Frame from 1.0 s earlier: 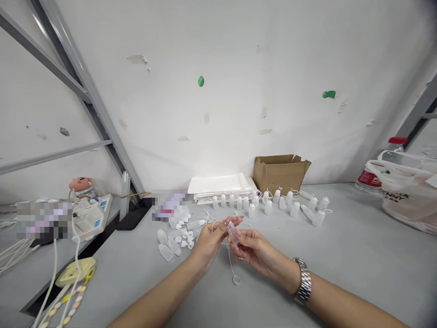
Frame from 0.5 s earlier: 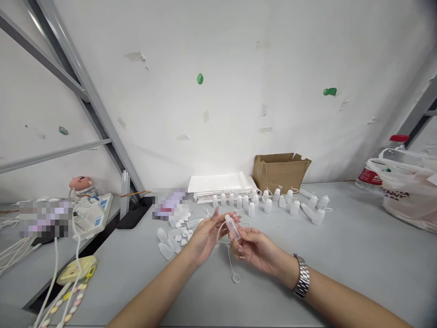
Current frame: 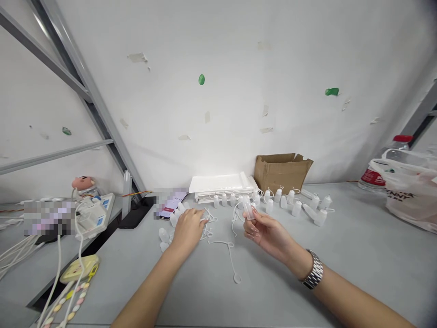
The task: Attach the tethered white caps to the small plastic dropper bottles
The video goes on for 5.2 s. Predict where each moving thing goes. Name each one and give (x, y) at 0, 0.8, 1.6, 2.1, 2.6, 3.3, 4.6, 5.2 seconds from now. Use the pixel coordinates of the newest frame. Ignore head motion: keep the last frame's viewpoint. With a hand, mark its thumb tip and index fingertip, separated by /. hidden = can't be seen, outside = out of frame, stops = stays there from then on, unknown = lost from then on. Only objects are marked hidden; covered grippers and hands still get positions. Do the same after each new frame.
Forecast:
small translucent dropper bottle with tether: (248, 211) (258, 200) (259, 195) (253, 201) (253, 202) (245, 213) (237, 229) (238, 226)
white nozzle cap: hidden hidden hidden hidden (205, 233) (200, 228) (226, 225) (229, 224)
left hand: (204, 219)/(205, 211) (197, 216)/(196, 213) (195, 242)/(197, 240) (199, 234)/(204, 226) (203, 234)/(204, 231) (200, 230)/(202, 228) (229, 226)/(227, 222) (227, 222)/(227, 221)
right hand: (253, 209)/(246, 217) (262, 199)/(256, 204) (264, 195)/(256, 200) (257, 201)/(249, 207) (255, 203)/(248, 209) (251, 218)/(248, 212) (244, 233)/(241, 230) (245, 231)/(241, 227)

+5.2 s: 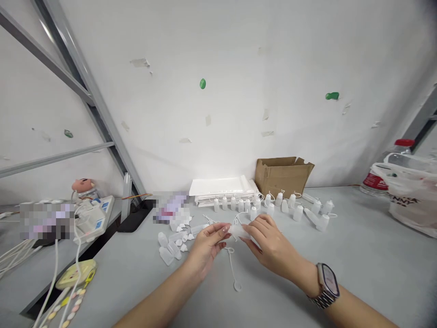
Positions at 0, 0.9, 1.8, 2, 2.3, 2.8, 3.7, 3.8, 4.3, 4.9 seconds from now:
small translucent dropper bottle with tether: (238, 231) (237, 231) (239, 233) (240, 235) (235, 232) (236, 234) (236, 231) (243, 220) (245, 217) (240, 227)
white nozzle cap: (229, 229) (227, 223) (229, 225) (229, 226) (225, 223) (226, 227) (230, 220) (236, 213) (237, 212) (231, 227)
left hand: (228, 227)/(227, 226) (228, 224)/(226, 218) (229, 226)/(227, 220) (231, 227)/(231, 220) (227, 224)/(226, 220) (228, 225)/(227, 221) (228, 222)/(228, 215) (224, 218)/(229, 215) (228, 227)/(228, 224) (224, 222)/(225, 223)
right hand: (246, 236)/(241, 232) (243, 237)/(240, 232) (238, 237)/(241, 243) (242, 226)/(242, 250) (237, 235)/(237, 237) (236, 236)/(239, 241) (240, 229)/(239, 244) (244, 222)/(247, 233) (249, 220)/(246, 218) (247, 231)/(241, 225)

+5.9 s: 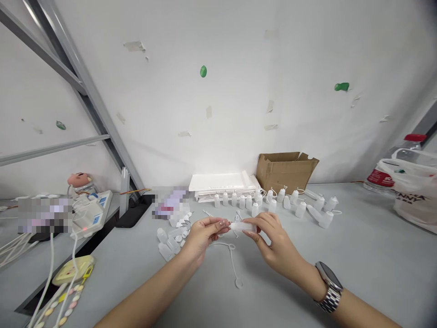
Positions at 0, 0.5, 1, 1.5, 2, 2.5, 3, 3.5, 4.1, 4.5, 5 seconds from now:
small translucent dropper bottle with tether: (242, 227) (243, 223) (241, 225) (240, 227) (235, 222) (206, 199) stops
white nozzle cap: (231, 226) (233, 222) (231, 224) (230, 227) (227, 220) hidden hidden hidden (204, 196) stops
left hand: (226, 220)/(226, 221) (223, 215)/(224, 216) (225, 217)/(227, 225) (227, 223)/(228, 230) (237, 226)/(237, 214) (209, 200)/(210, 197) (206, 198)/(206, 196) (208, 200)/(198, 189) (212, 222)/(210, 225) (211, 218)/(210, 218) (211, 217)/(211, 218)
right hand: (250, 231)/(242, 224) (249, 227)/(244, 222) (249, 224)/(244, 221) (246, 227)/(242, 226) (243, 224)/(236, 234) (246, 221)/(237, 226) (240, 230)/(232, 236) (239, 231)/(231, 238) (348, 194)/(344, 196) (322, 190)/(323, 192) (317, 198)/(314, 199)

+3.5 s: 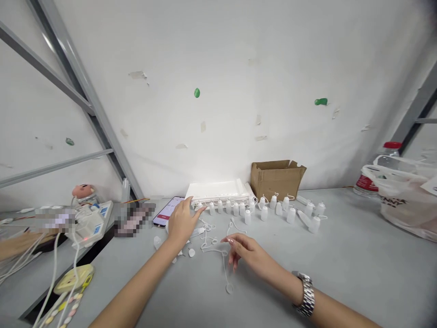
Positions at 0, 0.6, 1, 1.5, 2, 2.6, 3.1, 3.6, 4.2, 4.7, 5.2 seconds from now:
small translucent dropper bottle: hidden hidden hidden hidden hidden (157, 244) (173, 230) (217, 228) (232, 222) (231, 222) (225, 231)
white tether with ring and tip cover: (210, 241) (210, 241) (210, 241) (210, 241) (210, 241) (210, 243) (217, 241) (218, 243) (231, 236) (226, 238) (222, 243)
left hand: (202, 208)/(194, 198) (206, 229)/(205, 232) (205, 225)/(205, 225) (205, 224)/(205, 226) (186, 210)/(188, 207) (152, 249)/(149, 240) (178, 229)/(179, 224) (218, 221)/(222, 220) (216, 243)/(213, 244) (214, 225)/(215, 229) (219, 228)/(219, 228)
right hand: (229, 237)/(223, 244) (330, 200)/(328, 201) (310, 197)/(312, 198) (307, 204)/(305, 205) (278, 187)/(274, 183) (220, 242)/(218, 243) (225, 236)/(219, 223) (225, 230)/(223, 231) (234, 226)/(231, 219) (233, 224)/(230, 217) (228, 235)/(224, 229)

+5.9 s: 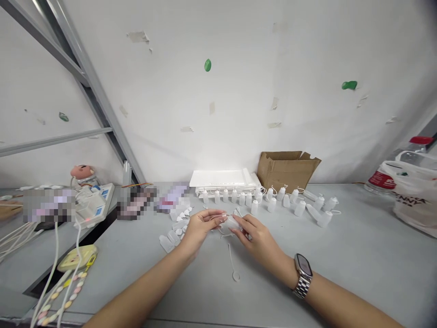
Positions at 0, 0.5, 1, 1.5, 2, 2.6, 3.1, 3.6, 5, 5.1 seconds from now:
small translucent dropper bottle: (233, 223) (232, 225) (233, 221) (233, 224) (231, 223) (232, 225) (231, 228) (230, 223) (235, 212) (235, 213)
left hand: (225, 217)/(224, 212) (225, 216)/(226, 215) (224, 215)/(227, 215) (228, 218)/(233, 215) (223, 215)/(231, 215) (226, 217)/(232, 215) (229, 223)/(232, 218) (224, 215)/(230, 217) (193, 224)/(189, 222) (191, 229)/(191, 225)
right hand: (235, 229)/(230, 217) (236, 233)/(229, 221) (231, 225)/(231, 231) (235, 231)/(233, 233) (230, 228)/(239, 245) (232, 229)/(231, 235) (230, 235)/(238, 247) (231, 226)/(229, 234) (240, 214)/(233, 222) (238, 216)/(232, 224)

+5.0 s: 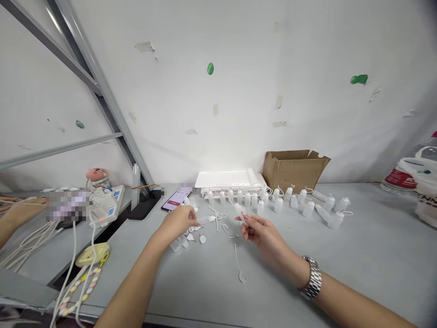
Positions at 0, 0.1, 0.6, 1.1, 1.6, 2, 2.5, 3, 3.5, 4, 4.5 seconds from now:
small translucent dropper bottle: (240, 212) (239, 213) (238, 214) (237, 215) (237, 218) (230, 227) (235, 226) (236, 225) (234, 222) stops
white nozzle cap: hidden (197, 226) (203, 224) (206, 222) (208, 215) (225, 216) (226, 217) stops
left hand: (199, 224)/(195, 222) (197, 229)/(197, 225) (200, 228)/(200, 221) (208, 224)/(210, 228) (212, 216)/(217, 214) (227, 215)/(227, 212) (229, 215)/(230, 213) (229, 217)/(230, 214) (227, 214)/(229, 212) stops
right hand: (245, 214)/(239, 222) (243, 215)/(237, 224) (243, 217)/(236, 226) (241, 218)/(235, 227) (239, 219)/(239, 231) (230, 230)/(232, 241) (234, 228)/(236, 236) (240, 220)/(238, 230) (236, 226)/(237, 232) (237, 223)/(236, 228) (236, 224)/(236, 232)

